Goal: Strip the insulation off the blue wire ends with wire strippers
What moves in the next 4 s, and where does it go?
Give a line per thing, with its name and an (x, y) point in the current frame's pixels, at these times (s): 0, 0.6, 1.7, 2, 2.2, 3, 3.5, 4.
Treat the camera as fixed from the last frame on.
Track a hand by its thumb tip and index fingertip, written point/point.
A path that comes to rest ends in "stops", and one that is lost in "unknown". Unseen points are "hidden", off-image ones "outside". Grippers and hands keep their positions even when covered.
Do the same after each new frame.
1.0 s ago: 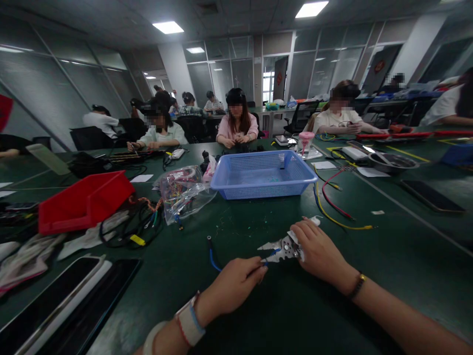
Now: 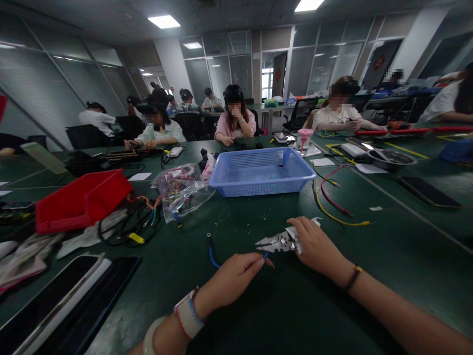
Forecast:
blue wire: (265, 257) (262, 253) (263, 254) (264, 256) (264, 257) (266, 255) (265, 251) (256, 244)
wire strippers with white-wrapped handles: (289, 241) (286, 238) (282, 238) (281, 239) (281, 239) (289, 234) (304, 164) (301, 154)
left hand: (264, 260)/(272, 269) (261, 256)/(265, 273) (272, 260)/(273, 269) (270, 262)/(273, 272) (271, 263)/(274, 271) (270, 265)/(275, 271) (271, 261)/(274, 266) (256, 253)/(265, 253)
right hand: (299, 240)/(288, 223) (297, 241)/(285, 226) (296, 242)/(283, 216) (294, 238)/(283, 217) (294, 238)/(283, 222) (302, 230)/(292, 223) (316, 163)/(311, 161) (311, 151)/(307, 148)

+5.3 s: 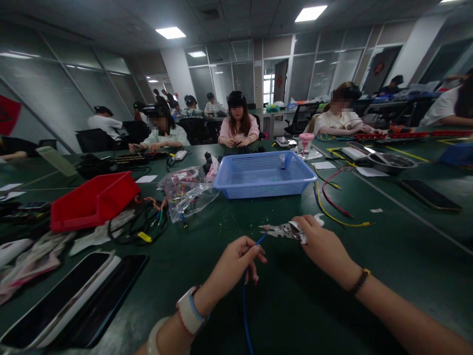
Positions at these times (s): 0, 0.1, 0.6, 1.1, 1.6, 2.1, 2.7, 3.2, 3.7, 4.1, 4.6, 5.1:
blue wire: (258, 243) (258, 243) (257, 245) (257, 246) (258, 250) (261, 251) (256, 247) (256, 238) (249, 235) (241, 228) (252, 237) (255, 241)
wire strippers with white-wrapped handles: (293, 231) (293, 232) (294, 235) (291, 237) (291, 239) (293, 262) (289, 267) (280, 258) (282, 257) (293, 245) (295, 222) (288, 234)
left hand: (262, 246)/(260, 251) (261, 244)/(260, 252) (256, 243)/(263, 254) (256, 245)/(260, 257) (258, 249)/(263, 261) (260, 255)/(263, 269) (257, 253)/(258, 265) (258, 241)/(257, 255) (250, 236)/(253, 247) (242, 231)/(245, 240) (251, 240)/(255, 252) (254, 243)/(261, 252)
right hand: (305, 235)/(293, 224) (305, 235)/(294, 225) (300, 240)/(292, 237) (294, 241)/(288, 240) (291, 241)/(288, 244) (288, 277)/(291, 290) (291, 284)/(290, 304) (275, 267)/(270, 283) (283, 274)/(265, 284) (294, 259)/(276, 265) (293, 231)/(289, 213) (297, 243)/(285, 216)

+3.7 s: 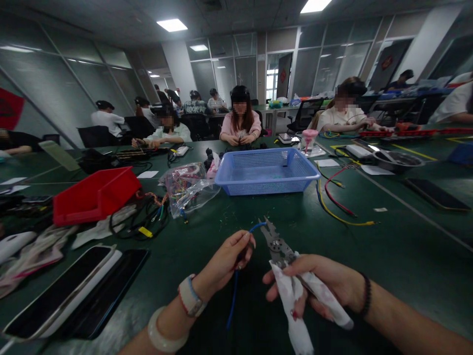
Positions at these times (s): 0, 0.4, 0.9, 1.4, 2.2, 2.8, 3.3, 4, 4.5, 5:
blue wire: (250, 232) (241, 225) (253, 235) (256, 238) (256, 240) (255, 239) (255, 239) (254, 239) (256, 240) (257, 241)
wire strippers with white-wrapped handles: (283, 255) (295, 243) (297, 220) (289, 232) (287, 236) (286, 238) (286, 238) (285, 237) stops
left hand: (251, 233)/(253, 244) (242, 228)/(246, 237) (252, 237)/(256, 249) (255, 240)/(262, 249) (257, 241)/(262, 253) (255, 241)/(260, 251) (256, 242)/(261, 252) (254, 239)/(258, 251) (255, 242)/(262, 251) (256, 243)/(264, 256)
right hand: (284, 272)/(265, 282) (296, 258)/(277, 262) (295, 229)/(291, 211) (299, 241)/(286, 213) (295, 246)/(285, 223) (289, 245)/(282, 226) (289, 246)/(282, 230) (296, 247)/(282, 227) (295, 246)/(283, 226) (296, 246)/(283, 216)

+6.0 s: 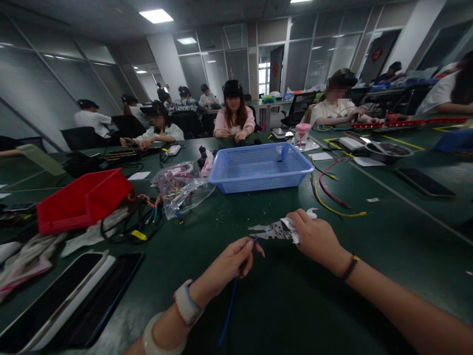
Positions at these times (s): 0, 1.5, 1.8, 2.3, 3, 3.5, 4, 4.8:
blue wire: (253, 240) (255, 250) (259, 253) (260, 253) (263, 256) (264, 258) (264, 254) (260, 249)
left hand: (254, 241)/(262, 254) (258, 245)/(267, 258) (261, 252)/(267, 262) (264, 257)/(267, 264) (267, 264)/(273, 270) (270, 265)/(275, 271) (269, 263)/(275, 269) (264, 251)/(272, 258)
right hand: (296, 228)/(289, 220) (296, 226)/(284, 216) (299, 227)/(284, 215) (301, 231)/(281, 212) (299, 235)/(277, 211) (297, 241)/(274, 211) (293, 232)/(280, 217) (295, 229)/(286, 220)

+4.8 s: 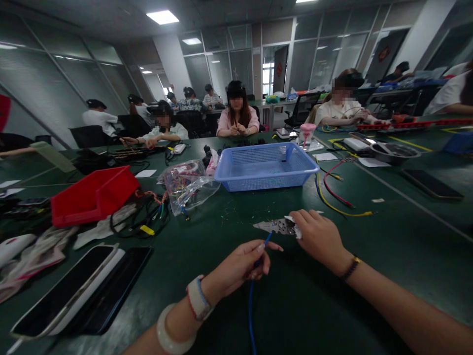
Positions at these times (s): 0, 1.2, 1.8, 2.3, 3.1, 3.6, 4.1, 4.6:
right hand: (300, 227)/(291, 219) (297, 228)/(295, 225) (295, 231)/(298, 230) (294, 234)/(287, 215) (295, 229)/(281, 209) (293, 228)/(283, 215) (295, 229)/(282, 216) (300, 228)/(287, 214)

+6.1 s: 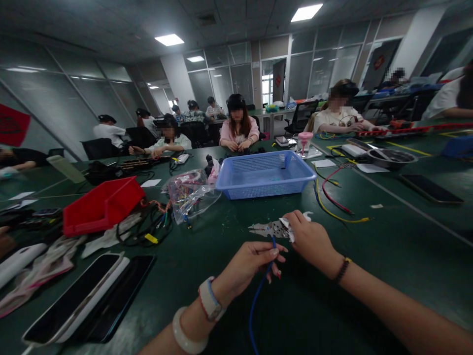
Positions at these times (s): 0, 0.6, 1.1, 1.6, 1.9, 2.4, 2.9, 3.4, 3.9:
blue wire: (273, 250) (265, 251) (262, 252) (266, 252) (267, 251) (267, 252) (264, 248) stops
wire strippers with white-wrapped handles: (283, 229) (288, 234) (290, 232) (293, 230) (291, 233) (292, 235) (290, 233) (295, 221) (291, 226)
left hand: (281, 253)/(286, 253) (270, 252)/(279, 260) (270, 255)/(276, 261) (270, 255)/(275, 264) (269, 254)/(274, 264) (269, 255)/(273, 264) (266, 251)/(274, 259) (265, 247)/(272, 257) (268, 255)/(273, 257)
right hand: (294, 229)/(286, 221) (299, 232)/(283, 218) (297, 225)/(290, 221) (299, 221)/(292, 217) (300, 232)/(282, 219) (298, 231)/(287, 224) (301, 232)/(288, 223) (305, 225)/(292, 209) (304, 231)/(287, 212)

